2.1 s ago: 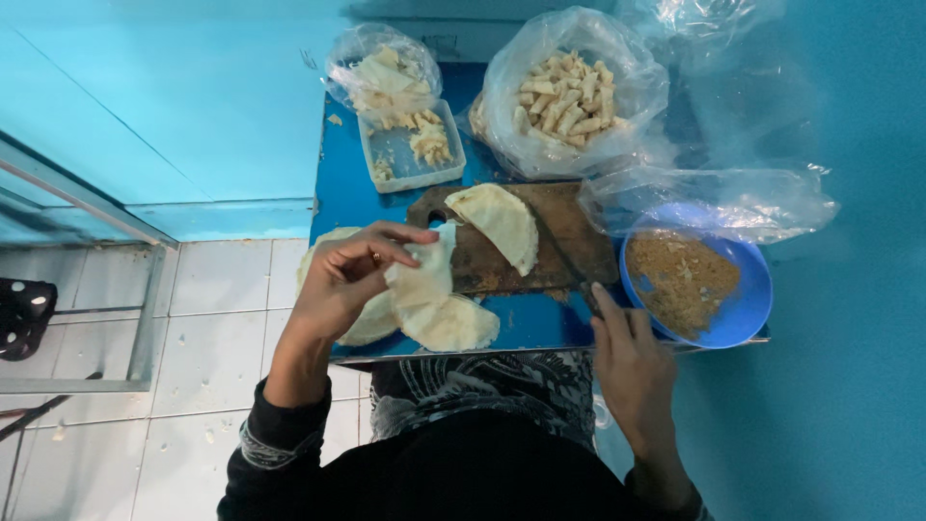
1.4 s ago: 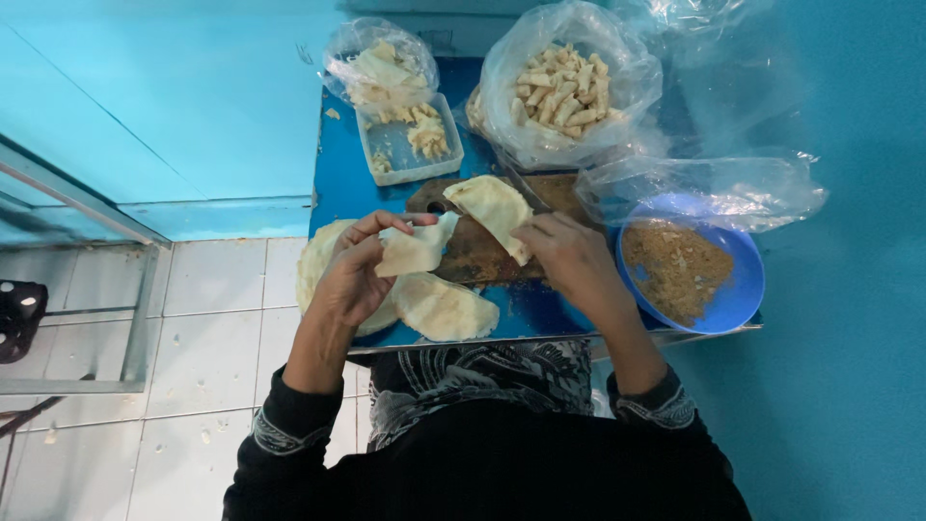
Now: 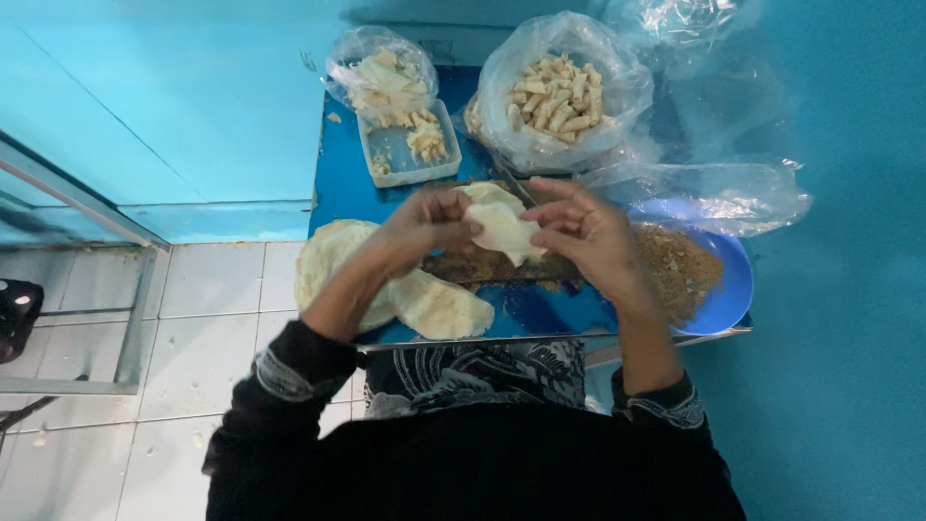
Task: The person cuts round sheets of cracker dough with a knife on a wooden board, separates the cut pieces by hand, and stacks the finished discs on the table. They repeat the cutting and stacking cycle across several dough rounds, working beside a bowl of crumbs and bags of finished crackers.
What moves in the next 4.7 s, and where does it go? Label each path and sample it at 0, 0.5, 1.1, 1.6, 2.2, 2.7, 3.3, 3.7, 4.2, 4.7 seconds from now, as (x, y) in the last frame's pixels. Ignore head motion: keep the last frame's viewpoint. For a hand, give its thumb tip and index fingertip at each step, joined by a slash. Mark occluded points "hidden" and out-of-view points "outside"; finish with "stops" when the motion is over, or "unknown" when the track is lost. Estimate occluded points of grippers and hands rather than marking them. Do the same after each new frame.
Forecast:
single half-round dough sheet: (502, 230) (501, 220) (496, 210) hidden hidden hidden hidden hidden hidden hidden
stack of half-round dough sheets: (486, 194) (486, 194) (495, 208) (491, 205) (457, 238) (473, 218) (483, 225) stops
stack of half-round dough sheets: (441, 307) (441, 307) (441, 307) (441, 307) (441, 307) (441, 307) (441, 307) (441, 305) (460, 284) (457, 200)
left hand: (479, 233)/(481, 227) (488, 202)/(483, 185) (476, 210)/(462, 193) (479, 232)/(496, 186) (444, 227)/(432, 222) (449, 242)/(453, 222) (396, 273)/(404, 238) (423, 310)/(424, 259) (455, 308)/(455, 227) (459, 206)/(455, 183)
right hand: (532, 234)/(535, 179) (519, 227)/(530, 177) (509, 252)/(506, 235) (516, 209)/(516, 194) (475, 257)/(469, 225) (512, 231)/(496, 218) (466, 318)/(492, 302) (454, 320)/(467, 293) (471, 287)/(457, 243) (472, 247)/(486, 161)

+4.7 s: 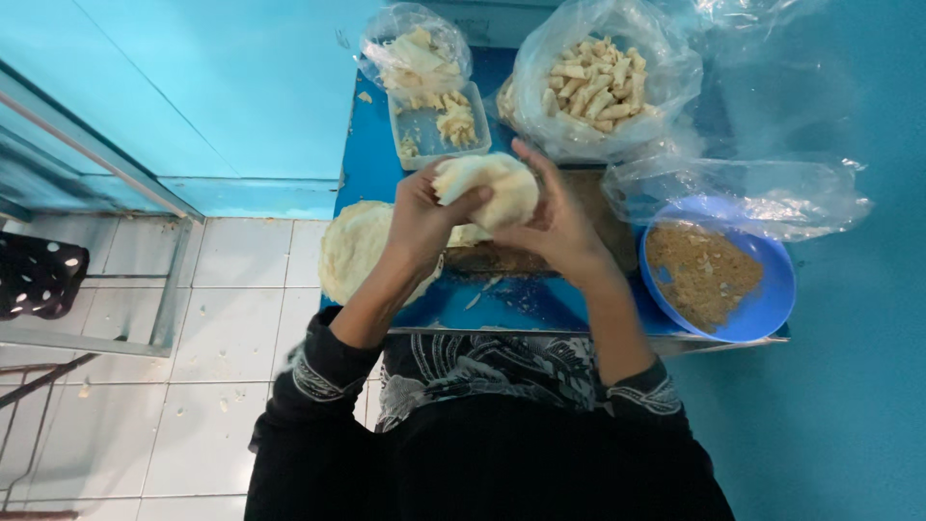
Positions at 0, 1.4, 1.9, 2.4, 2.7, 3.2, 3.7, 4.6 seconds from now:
knife: hidden (579, 200) (563, 208) (544, 225) (529, 230) (530, 240) (535, 243) (548, 234)
stack of half-round dough sheets: (488, 188) (512, 214) (512, 214) (512, 214) hidden hidden hidden hidden
left hand: (489, 195)/(486, 170) (471, 231)/(475, 218) (468, 229)/(469, 222) (457, 234)/(476, 206) (455, 216)/(458, 198) (473, 233)/(529, 186) (473, 237)/(521, 214) (467, 241)/(530, 178)
right hand: (500, 237)/(520, 148) (596, 252)/(597, 212) (581, 287)/(585, 243) (563, 302)/(563, 258) (542, 306)/(547, 261) (543, 309)/(550, 265) (553, 308)/(554, 272) (558, 304)/(570, 266)

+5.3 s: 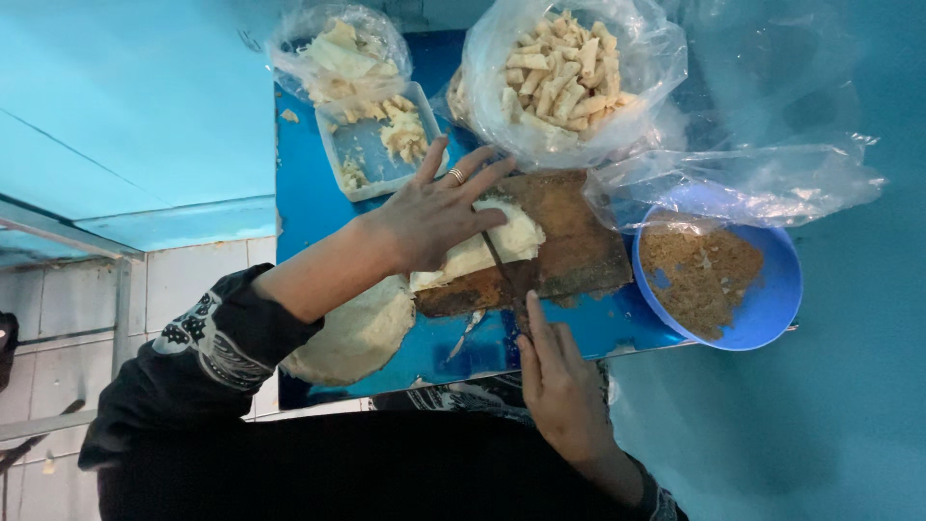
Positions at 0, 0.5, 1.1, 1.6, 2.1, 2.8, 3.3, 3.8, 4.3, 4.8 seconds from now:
knife: (508, 284) (501, 282) (500, 282) (497, 269) (505, 290) (505, 289) (531, 326) (575, 255) (589, 273) (589, 273)
stack of half-round dough sheets: (485, 246) (485, 246) (485, 246) (485, 246) (485, 246) (485, 246) (485, 246) (485, 246) (470, 239) (495, 189)
left hand: (434, 258)/(498, 219) (435, 263)/(499, 230) (440, 279)/(504, 247) (441, 281)/(497, 249) (442, 273)/(496, 241) (440, 268)/(497, 229) (439, 262)/(494, 224) (445, 251)/(433, 202) (451, 245)/(437, 199) (454, 251)/(451, 184)
right hand: (522, 345)/(534, 292) (511, 349)/(520, 301) (515, 356)/(519, 306) (499, 332)/(504, 286) (515, 352)/(517, 308) (511, 329)/(513, 286) (567, 385)/(564, 341) (580, 281)/(594, 245) (506, 252)/(487, 219) (521, 209)/(515, 168)

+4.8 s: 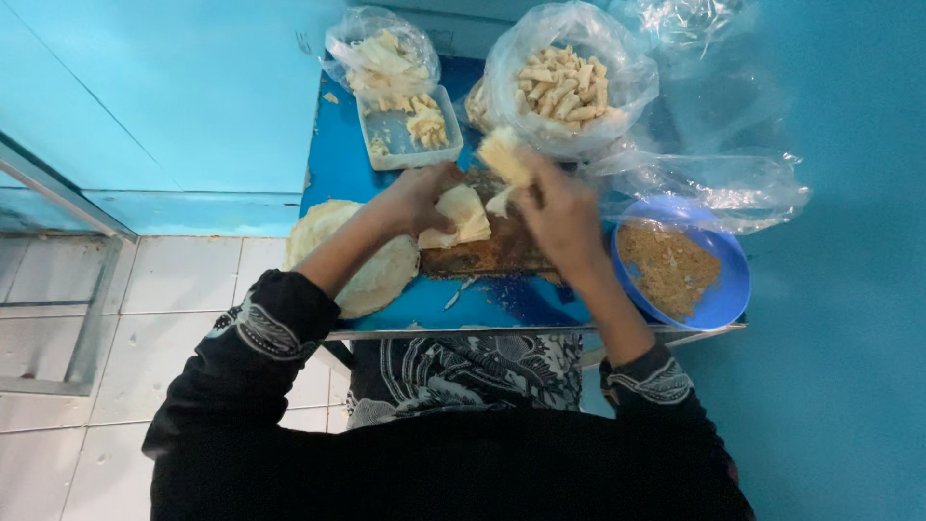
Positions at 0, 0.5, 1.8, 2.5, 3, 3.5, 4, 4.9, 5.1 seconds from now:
stack of half-round dough sheets: (503, 158) (475, 176) (565, 196) (760, 225) (687, 130) (666, 167) stops
clear plastic bag: (694, 188) (694, 188) (694, 188) (724, 160) (714, 125) (694, 148) (709, 173) (696, 170) (696, 170)
blue bowl of crumbs: (680, 263) (680, 263) (680, 263) (680, 263) (680, 263) (680, 263) (682, 254) (665, 244) (671, 246)
left hand: (457, 232)/(462, 173) (453, 226)/(448, 177) (509, 174)/(511, 136) (666, 135)/(700, 94) (660, 49)/(667, 12) (672, 70)/(678, 26) (613, 218)/(666, 191) (605, 171)/(602, 169) (607, 195)/(607, 181)
right hand: (521, 191)/(520, 152) (498, 163)/(481, 121) (587, 204)/(586, 168) (779, 237)/(768, 218) (692, 148)/(691, 114) (724, 198)/(727, 170) (711, 318)/(721, 301) (685, 317)/(676, 283) (679, 330)/(677, 289)

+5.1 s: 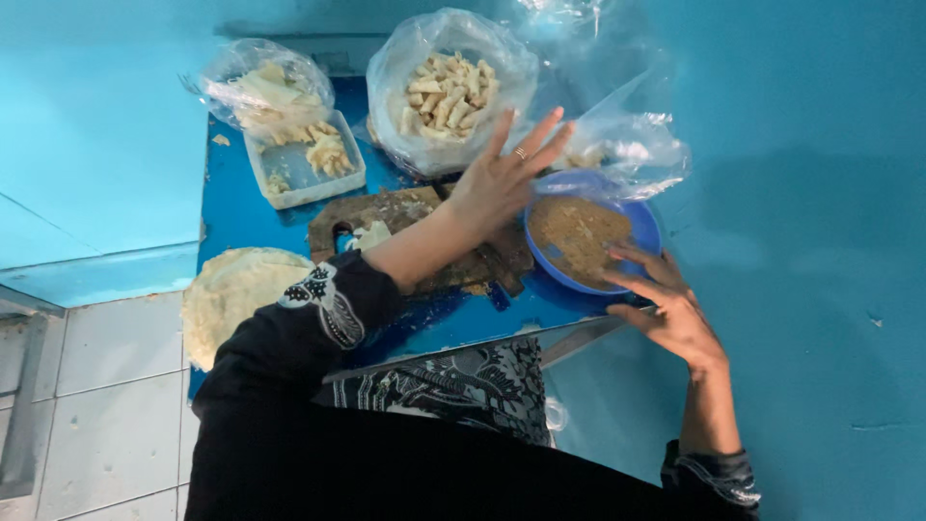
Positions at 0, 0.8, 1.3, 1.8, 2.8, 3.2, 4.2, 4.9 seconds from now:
small cut dough piece: (370, 236) (370, 236) (370, 236) (370, 236) (370, 236) (375, 242) (609, 135) hidden
round dough sheet: hidden hidden (257, 301) (262, 304) (370, 320) (292, 334) (298, 345) (393, 276)
left hand: (521, 192)/(518, 178) (560, 182)/(582, 156) (152, 314)/(153, 300) (166, 389)/(163, 376) (372, 316)/(382, 300) (246, 346)/(281, 322) (245, 361)/(280, 334) (349, 290)/(372, 258)
right hand: (612, 313)/(601, 274) (591, 220)/(581, 193) (475, 317)/(471, 283) (293, 306)/(292, 301) (382, 314)/(364, 286) (387, 267)/(378, 250) (608, 142)/(607, 132) (422, 257)/(417, 252)

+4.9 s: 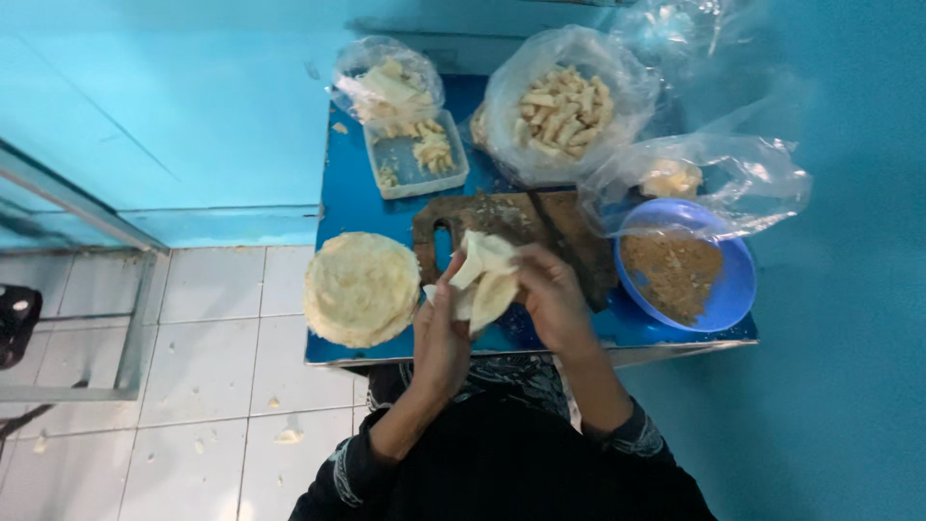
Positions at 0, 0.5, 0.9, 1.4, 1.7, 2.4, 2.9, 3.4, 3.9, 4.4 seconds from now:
round dough sheet: (482, 279) (486, 292) (482, 297) (488, 291) (476, 293) (462, 279) (434, 306) (409, 300) (359, 316) (384, 318)
round dough sheet: hidden hidden hidden hidden hidden (500, 282) (524, 283) (544, 270) (495, 220) (479, 253)
left hand: (440, 286)/(462, 258) (456, 278)/(472, 262) (460, 285)/(487, 285) (471, 293)/(479, 267) (460, 292)/(478, 276) (473, 301)/(436, 260) (420, 311)/(381, 277) (376, 310)/(331, 281) (345, 318)/(303, 289) (377, 323)/(350, 288)
right hand: (509, 265)/(504, 258) (507, 284)/(505, 266) (485, 304)/(483, 283) (491, 294)/(491, 285) (499, 293)/(498, 286) (487, 294)/(489, 267) (560, 266)/(574, 239) (595, 250)/(611, 220) (527, 246)/(508, 223) (525, 280)/(501, 264)

